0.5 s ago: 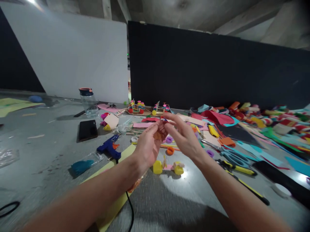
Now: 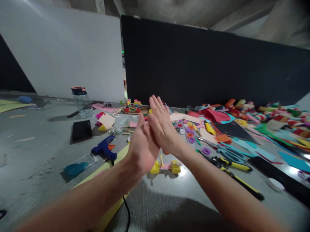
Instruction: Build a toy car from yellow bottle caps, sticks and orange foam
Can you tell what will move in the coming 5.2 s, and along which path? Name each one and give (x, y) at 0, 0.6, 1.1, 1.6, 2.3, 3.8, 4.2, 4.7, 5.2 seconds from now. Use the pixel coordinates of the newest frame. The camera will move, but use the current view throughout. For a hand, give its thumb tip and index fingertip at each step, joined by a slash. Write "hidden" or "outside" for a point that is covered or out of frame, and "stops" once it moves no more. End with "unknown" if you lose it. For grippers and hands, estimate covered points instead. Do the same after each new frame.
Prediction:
orange foam clay lump: hidden hidden hidden hidden (160, 132) (181, 135) (188, 136) (188, 141) (188, 145)
left hand: (148, 114)/(155, 106) (148, 115)/(163, 106) (142, 115)/(166, 107) (141, 113)/(170, 107) (143, 113)/(170, 113) (187, 137)/(186, 131) (187, 139)/(184, 131) (186, 145)/(186, 140) (184, 146)/(188, 143)
right hand: (142, 117)/(143, 101) (147, 109)/(152, 92) (159, 108)/(156, 93) (164, 111)/(167, 91) (168, 127)/(168, 118) (181, 141)/(183, 130) (184, 142)/(187, 133) (185, 147)/(188, 139) (183, 149)/(188, 142)

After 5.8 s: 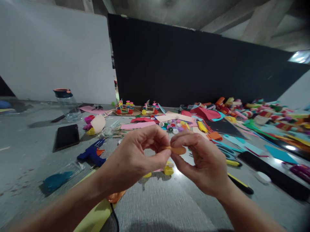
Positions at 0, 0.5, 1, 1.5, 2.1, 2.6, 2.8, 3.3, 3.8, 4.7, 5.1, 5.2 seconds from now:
orange foam clay lump: (175, 150) (173, 128) (176, 134) (160, 138) (155, 138) (160, 150) (162, 151) hidden hidden (169, 139) (173, 140) (171, 147)
small orange foam clay piece: hidden hidden hidden (193, 130) (187, 132) (180, 134) (179, 134) (180, 133) (175, 139) (177, 162) stops
left hand: (171, 151)/(170, 153) (156, 129)/(154, 130) (164, 136)/(161, 138) (162, 128)/(160, 134) (169, 148)/(160, 141) (166, 135)/(170, 140) (168, 139)/(166, 145) (168, 184)/(169, 182) (164, 183)/(161, 187) (179, 145)/(174, 146) (176, 144)/(178, 148) (175, 147)/(179, 147)
right hand: (171, 154)/(174, 152) (189, 128)/(192, 124) (188, 129)/(185, 133) (199, 123)/(192, 129) (191, 122)/(186, 138) (184, 126)/(180, 137) (184, 126)/(179, 138) (184, 126)/(183, 136) (178, 133)/(174, 135) (187, 133)/(180, 130) outside (201, 218)/(200, 219)

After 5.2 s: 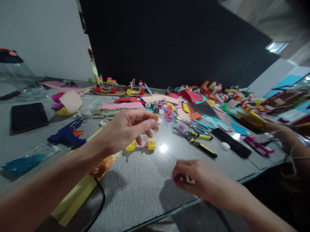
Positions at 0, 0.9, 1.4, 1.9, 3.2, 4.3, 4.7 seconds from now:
orange foam clay lump: (153, 122) (152, 124) (156, 121) (157, 124) (158, 124) (157, 129) (156, 128)
left hand: (157, 122)/(160, 123) (153, 128)/(158, 124) (148, 121)/(151, 112) (155, 131)/(156, 123) (155, 125)/(158, 120) (160, 129)/(154, 127) (159, 129)/(155, 127)
right hand: (176, 178)/(175, 179) (163, 123)/(162, 121) (160, 118)/(159, 116) (162, 117)/(159, 118) (158, 127)/(159, 121) (157, 131)/(157, 129) (157, 131)/(156, 130)

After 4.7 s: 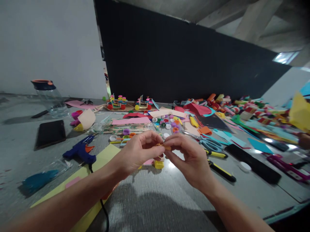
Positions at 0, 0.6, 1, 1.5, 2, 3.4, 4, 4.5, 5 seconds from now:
orange foam clay lump: (165, 148) (164, 149) (162, 150) (146, 137) (150, 145) (150, 134) (153, 139) stops
left hand: (168, 149)/(163, 146) (167, 148)/(162, 146) (166, 151)/(161, 151) (153, 127)/(148, 133) (157, 132)/(149, 139) (126, 123)/(151, 129) (151, 132)/(151, 134) (153, 138)/(155, 133) (150, 131)/(160, 136)
right hand: (165, 151)/(165, 150) (163, 150)/(163, 150) (167, 151)/(166, 152) (178, 142)/(180, 147) (172, 144)/(174, 145) (149, 184)/(141, 159) (172, 141)/(172, 144) (172, 146)/(173, 145) (172, 150)/(174, 148)

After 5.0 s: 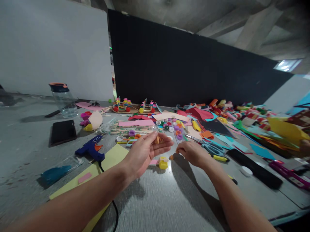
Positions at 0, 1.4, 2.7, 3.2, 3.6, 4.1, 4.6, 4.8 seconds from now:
orange foam clay lump: (157, 140) (155, 145) (162, 154) (163, 157) (156, 151) hidden hidden hidden
left hand: (157, 132)/(167, 137) (161, 141)/(161, 136) (157, 135)/(167, 138) (159, 132)/(172, 136) (148, 129)/(166, 132) (143, 126)/(168, 130) (139, 123)/(166, 125) (137, 122)/(165, 123)
right hand: (176, 152)/(177, 150) (174, 151)/(176, 148) (170, 149)/(166, 144) (171, 145)/(168, 144) (163, 159)/(154, 150) (152, 178)/(148, 143) (156, 196)/(150, 146) (157, 195)/(151, 147)

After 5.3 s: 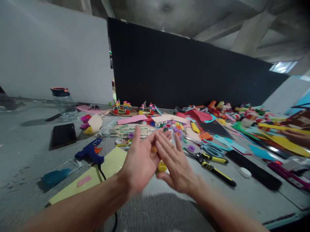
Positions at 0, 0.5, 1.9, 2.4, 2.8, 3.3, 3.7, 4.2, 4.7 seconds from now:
orange foam clay lump: (154, 150) (149, 151) (161, 152) (159, 153) (157, 155) (155, 156) (154, 155) (158, 157) (170, 153)
left hand: (138, 125)/(163, 127) (141, 130)/(162, 131) (150, 134)/(170, 135) (146, 133)/(168, 135) (143, 132)/(165, 136) (143, 133)/(164, 136) (140, 129)/(164, 132) (146, 129)/(170, 131) (171, 147)/(172, 146)
right hand: (152, 187)/(149, 145) (152, 178)/(149, 143) (167, 149)/(161, 141) (162, 171)/(157, 141) (160, 200)/(155, 153) (159, 179)/(154, 146) (157, 184)/(152, 149) (163, 161)/(156, 149) (166, 154)/(169, 153)

